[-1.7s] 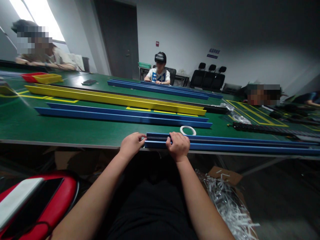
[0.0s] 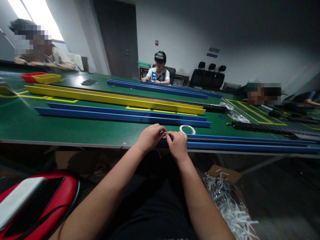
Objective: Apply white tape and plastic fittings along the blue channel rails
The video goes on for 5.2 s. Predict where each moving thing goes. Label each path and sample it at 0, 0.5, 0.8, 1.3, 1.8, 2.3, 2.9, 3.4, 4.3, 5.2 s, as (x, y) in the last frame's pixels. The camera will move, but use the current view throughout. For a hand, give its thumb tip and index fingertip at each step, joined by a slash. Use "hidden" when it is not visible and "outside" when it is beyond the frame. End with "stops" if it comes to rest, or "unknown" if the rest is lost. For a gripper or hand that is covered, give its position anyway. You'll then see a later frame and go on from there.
long blue channel rail: (233, 143) (231, 144) (227, 143) (217, 143) (214, 143) (211, 143) (201, 142) (201, 142) (190, 142) (182, 141)
white tape backing strip: (166, 134) (175, 136) (175, 137) (172, 136) (175, 135) (172, 135) (173, 135) (178, 135) (175, 136) (183, 136)
left hand: (166, 133)/(166, 132) (169, 147)/(162, 134) (159, 146)/(155, 134) (144, 143)/(141, 130) (168, 144)/(160, 133) (164, 143)/(156, 134) (148, 142)/(144, 131) (160, 143)/(153, 133) (156, 143)/(151, 131) (166, 144)/(162, 132)
right hand: (168, 135)/(167, 135) (180, 133)/(181, 136) (181, 134)/(183, 138) (185, 134)/(184, 134) (188, 133)/(184, 133) (183, 133)/(185, 139) (192, 129)/(189, 133) (190, 131)/(187, 132) (181, 134)/(187, 142) (191, 129)/(189, 135)

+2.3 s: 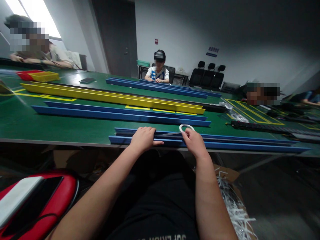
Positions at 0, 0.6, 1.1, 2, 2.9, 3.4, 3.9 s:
long blue channel rail: (210, 142) (201, 140) (200, 141) (189, 140) (181, 140) (179, 140) (164, 139)
white tape backing strip: (171, 134) (172, 134) (177, 134) (174, 135) (182, 135) (185, 137) (175, 139)
left hand: (163, 142)/(155, 133) (147, 141)/(143, 130) (159, 142)/(153, 132) (155, 142)/(150, 130) (165, 143)/(161, 131) (162, 144)/(157, 132) (147, 141)/(144, 129)
right hand: (182, 132)/(184, 138) (192, 128)/(188, 132) (189, 130)/(186, 131) (181, 133)/(186, 141) (190, 128)/(189, 134) (179, 138)/(186, 140) (179, 142)/(178, 141)

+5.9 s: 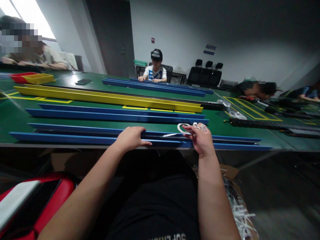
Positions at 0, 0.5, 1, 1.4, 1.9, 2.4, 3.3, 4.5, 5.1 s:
long blue channel rail: (143, 138) (139, 137) (138, 137) (135, 137) (131, 136) (122, 136) (124, 136) (116, 136) (116, 137)
white tape backing strip: (187, 133) (184, 132) (177, 139) (184, 132) (191, 126) (181, 137) (193, 129) (187, 133) (187, 130)
left hand: (151, 144)/(146, 131) (146, 143)/(142, 130) (158, 144)/(157, 128) (169, 146)/(163, 135) (163, 146)/(158, 133) (146, 144)/(144, 130) (174, 145)/(166, 134) (164, 145)/(162, 132) (173, 146)/(167, 134)
right hand: (192, 127)/(196, 129) (185, 132)/(186, 128) (179, 141)/(181, 143) (187, 130)/(186, 134) (190, 127)/(189, 127) (180, 140)/(183, 141) (188, 128)/(190, 133) (184, 135)/(186, 138) (187, 132)/(189, 136)

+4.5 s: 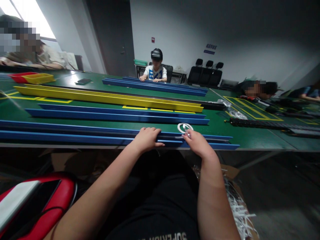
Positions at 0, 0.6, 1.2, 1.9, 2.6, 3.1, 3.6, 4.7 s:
long blue channel rail: (115, 136) (115, 137) (107, 136) (106, 136) (105, 136) (100, 135) (98, 135) (96, 135)
white tape backing strip: (186, 133) (186, 130) (189, 130) (183, 141) (188, 134) (192, 131) (187, 133) (182, 133)
left hand: (164, 145)/(161, 132) (172, 146)/(166, 134) (150, 143)/(148, 130) (169, 144)/(165, 133) (167, 143)/(161, 131) (158, 142)/(154, 130) (160, 142)/(155, 130) (161, 142)/(150, 133)
right hand: (183, 136)/(185, 138) (187, 132)/(189, 137) (188, 130)/(185, 128) (183, 142)/(183, 142) (187, 132)/(190, 137) (191, 128)/(193, 131) (187, 131)/(187, 130) (184, 131)/(183, 131)

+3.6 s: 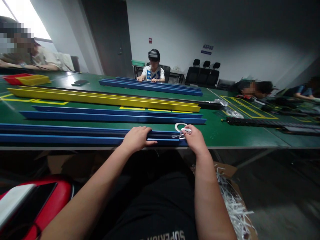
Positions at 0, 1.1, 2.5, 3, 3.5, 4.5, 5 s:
white tape backing strip: (183, 133) (179, 133) (182, 133) (182, 133) (184, 133) (172, 134) (180, 133)
left hand: (156, 142)/(152, 131) (158, 142)/(148, 133) (159, 142)/(149, 134) (160, 143)/(150, 134) (162, 143)/(152, 135) (148, 144)/(140, 132) (138, 142)/(132, 130)
right hand: (183, 131)/(183, 130) (180, 130)/(180, 131) (184, 129)/(185, 133) (185, 129)/(185, 134) (187, 129)/(187, 134) (173, 130)/(175, 135) (180, 130)/(180, 132)

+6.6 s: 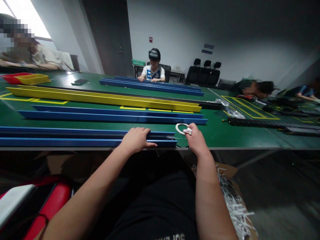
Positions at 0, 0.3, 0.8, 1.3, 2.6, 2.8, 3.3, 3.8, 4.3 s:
white tape backing strip: (187, 132) (182, 140) (181, 143) (182, 135) (175, 137) (174, 139) (174, 133) (169, 140) (168, 137)
left hand: (156, 145)/(150, 132) (157, 145)/(150, 133) (156, 145)/(149, 133) (156, 145)/(149, 132) (172, 147)/(176, 133) (172, 143)/(176, 135) (169, 136)/(168, 130) (165, 142)/(173, 136) (166, 138)/(169, 133)
right hand: (186, 132)/(184, 131) (178, 139)/(178, 141) (179, 146)/(178, 146) (182, 135)/(181, 137) (173, 130)/(171, 130) (174, 130)/(172, 131) (173, 129)/(173, 130) (164, 139)/(167, 136) (171, 137)/(170, 132)

